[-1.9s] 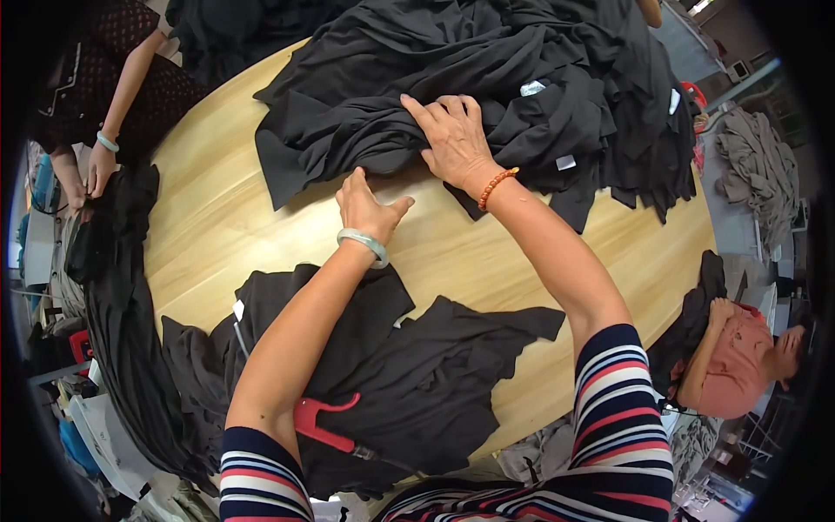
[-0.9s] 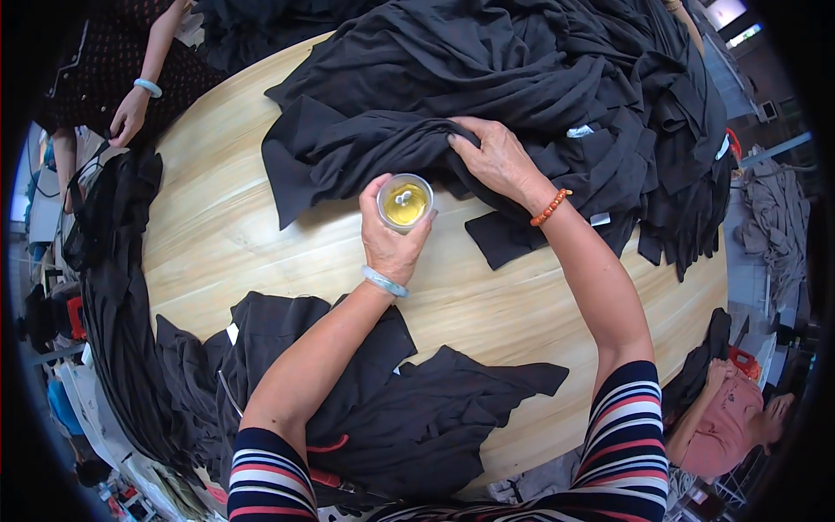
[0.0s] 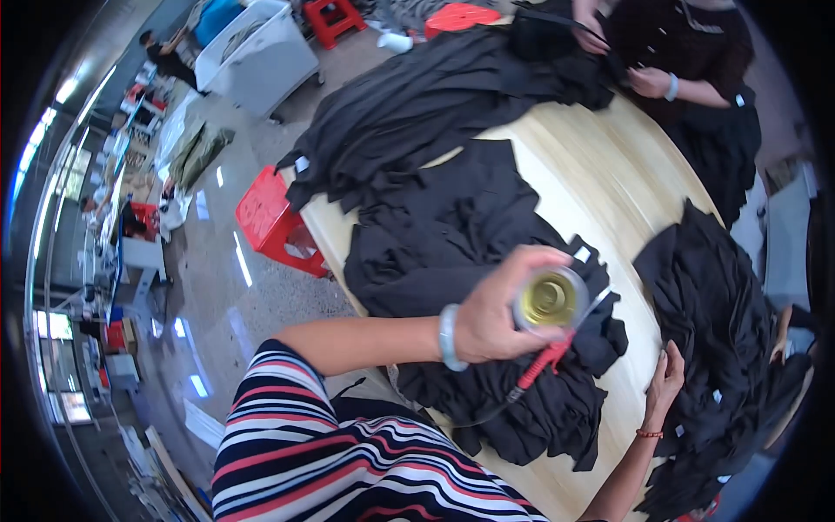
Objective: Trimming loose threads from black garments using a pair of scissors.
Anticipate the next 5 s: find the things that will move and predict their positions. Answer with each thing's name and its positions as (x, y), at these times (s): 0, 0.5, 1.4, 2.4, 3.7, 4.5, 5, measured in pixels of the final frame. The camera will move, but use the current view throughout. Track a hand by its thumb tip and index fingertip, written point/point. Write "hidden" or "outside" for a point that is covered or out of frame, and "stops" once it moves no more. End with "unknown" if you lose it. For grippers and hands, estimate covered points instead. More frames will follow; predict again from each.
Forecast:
red air blow gun with hose: (548, 358) (548, 358) (548, 358) (548, 358) (551, 407) (563, 348) (539, 368)
clear cup of yellow liquid: (549, 300) (243, 199) (252, 237) (251, 225) stops
left hand: (556, 334)/(563, 259) (276, 213)/(257, 196) (268, 231)/(263, 231) (292, 248)/(297, 244) (372, 374)/(399, 378) (421, 359)/(441, 365) (661, 383)/(655, 394)
right hand: (665, 354)/(670, 343) (527, 262)/(534, 240) (460, 280)/(477, 261) (506, 394)/(522, 390) (527, 387)/(537, 388) (524, 340)/(548, 340) (640, 482)/(641, 497)

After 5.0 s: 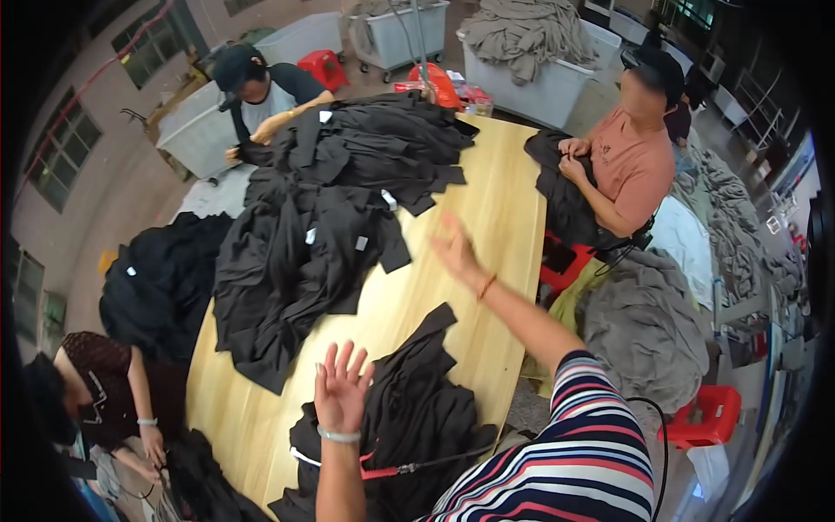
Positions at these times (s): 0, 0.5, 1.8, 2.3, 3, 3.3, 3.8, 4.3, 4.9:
red air blow gun with hose: (374, 471) (374, 471) (374, 471) (374, 471) (374, 471) (374, 471) (374, 471) (380, 424) (275, 187)
left hand: (320, 365)/(338, 343) (324, 344)/(346, 338) outside/(450, 517) outside/(466, 520) outside outside outside (347, 445)/(320, 431) (283, 345)/(305, 344)
right hand: (432, 240)/(447, 215) (361, 355)/(346, 343) (519, 467)/(529, 465) (517, 498)/(494, 481) (587, 467)/(572, 461) (582, 480)/(563, 468) (467, 471)/(459, 460) (392, 424)/(401, 417) (285, 203)/(297, 196)

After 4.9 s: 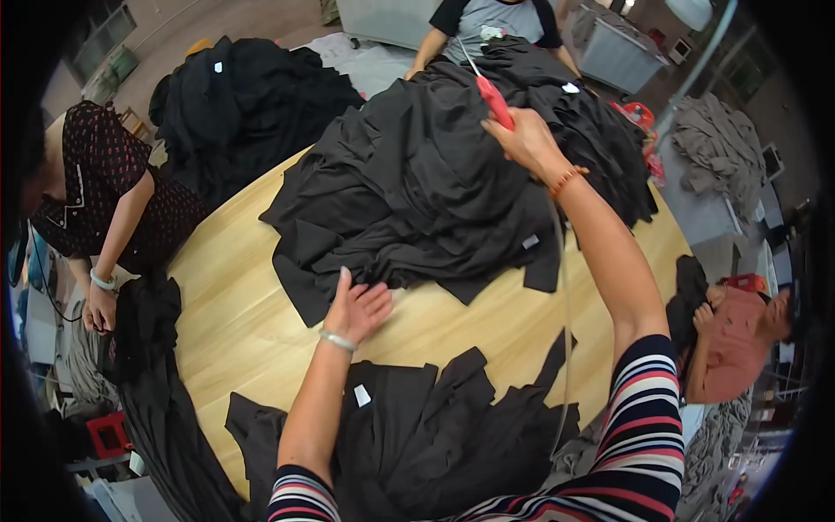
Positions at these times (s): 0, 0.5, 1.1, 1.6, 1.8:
red air blow gun with hose: (494, 102) (372, 219) (383, 156) hidden hidden
bundle of black garments: (404, 196) (412, 223) (376, 296) (417, 328) (472, 315)
left hand: (352, 275)/(371, 283) (359, 253)/(375, 247) (334, 364)/(341, 351) (390, 379)/(413, 363) (436, 441)/(467, 419)
right hand: (486, 126)/(498, 129) (384, 246)/(391, 244) (387, 187)/(396, 184) (437, 282)/(428, 282) (602, 357)/(586, 355)

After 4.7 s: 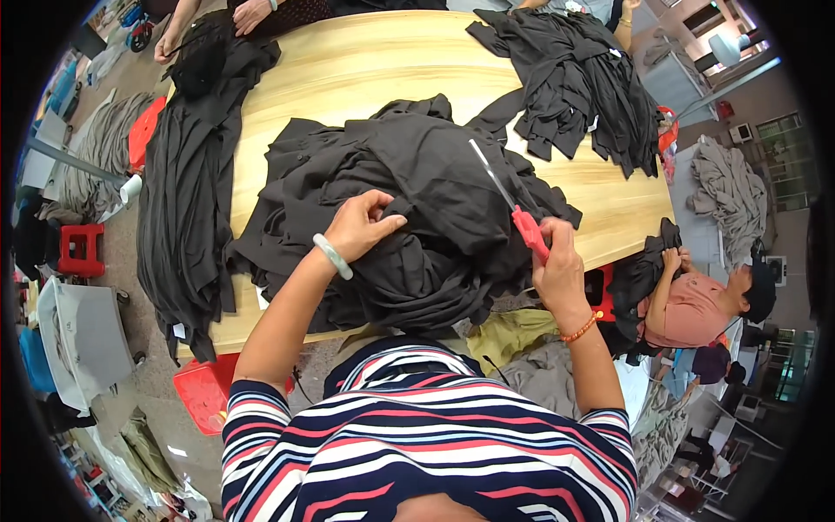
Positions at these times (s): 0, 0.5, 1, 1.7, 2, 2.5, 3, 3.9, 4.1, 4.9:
red air blow gun with hose: (530, 232) (477, 299) (475, 297) (463, 311) (501, 276) (482, 225) (457, 272) (553, 205) (499, 237) (414, 241)
black buttoned garment: (431, 189) (432, 198) (421, 191) (432, 194) (444, 190) (422, 183) (483, 199) (601, 182) stops
black buttoned garment: hidden hidden hidden hidden hidden hidden hidden (383, 222) (361, 224) (363, 211)
left hand: (401, 219)/(392, 208) (367, 197)/(375, 198) (351, 242)/(345, 230) (356, 265)/(355, 268) (384, 161)/(384, 167) (391, 186)/(383, 196) (467, 254)/(479, 231) (298, 212)/(286, 195) (249, 176)/(250, 174) (315, 211)/(310, 205)
right hand: (535, 248)/(545, 230) (488, 312)/(496, 299) (487, 309)/(483, 289) (478, 318)/(474, 302) (504, 290)/(501, 268) (494, 250)/(498, 227) (472, 274)/(470, 248) (549, 218)/(546, 206) (500, 242)/(500, 232) (428, 252)/(434, 235)

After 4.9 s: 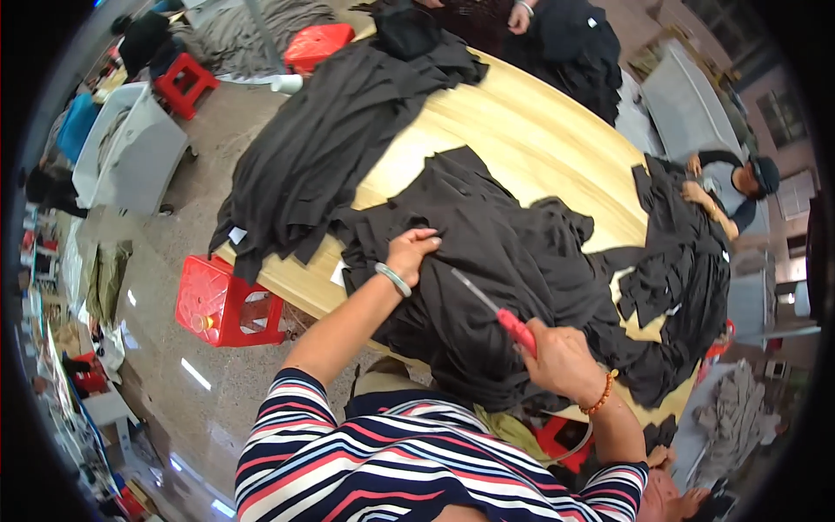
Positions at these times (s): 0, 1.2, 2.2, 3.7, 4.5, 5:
red air blow gun with hose: (517, 330) (545, 357) (523, 395) hidden (600, 316) (555, 376)
black buttoned garment: (476, 268) (471, 276) (480, 288) (661, 354) stops
black buttoned garment: hidden hidden hidden (533, 281) (510, 264) (515, 270)
left hand: (438, 238)/(435, 229) (408, 276)/(408, 269) (405, 313)/(403, 295) (590, 397)/(614, 382) (414, 194)/(423, 174) (486, 286)/(483, 278)
right hand: (522, 346)/(534, 336) (539, 367)/(544, 355) (530, 409)/(535, 393) (671, 395)/(672, 390) (596, 328)/(600, 297) (559, 389)/(562, 368)

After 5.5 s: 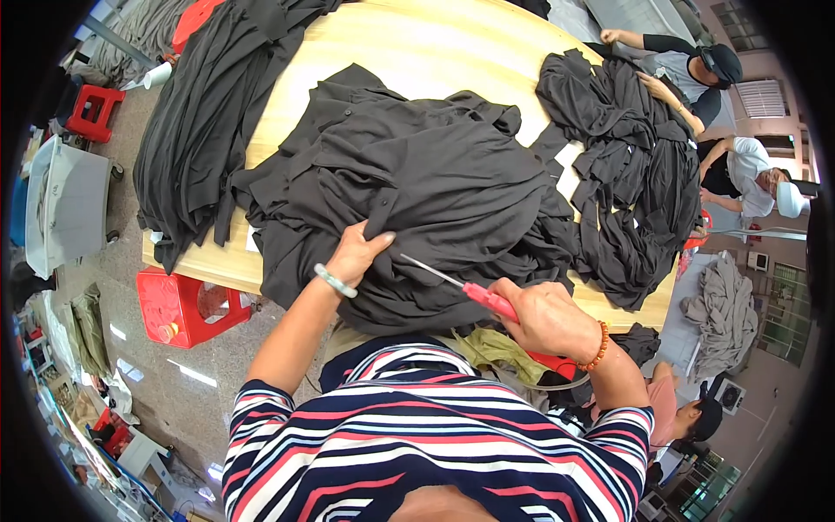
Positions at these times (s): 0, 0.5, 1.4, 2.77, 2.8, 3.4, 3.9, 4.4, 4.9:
red air blow gun with hose: (489, 300) (491, 236) (499, 311) hidden hidden (601, 265) (517, 206) (567, 223) (446, 236)
black buttoned garment: (424, 189) (427, 190) (427, 196) (510, 234) (524, 231) (629, 258) stops
black buttoned garment: hidden hidden hidden hidden hidden (451, 196) (397, 196) (414, 226) (364, 220)
left hand: (390, 226)/(393, 216) (378, 162)/(375, 170) (372, 206)/(393, 202) (542, 372)/(544, 353) (546, 376)/(555, 365) (411, 197)/(412, 170) (365, 255)/(360, 243) (369, 309)/(369, 236) (290, 265)/(286, 227)
right hand: (501, 306)/(504, 290) (496, 254)/(499, 232) (513, 323)/(513, 304) (523, 263)/(520, 242) (557, 265)/(554, 247) (590, 269)/(589, 264) (512, 219)/(515, 211) (559, 233)/(563, 226) (452, 255)/(450, 207)

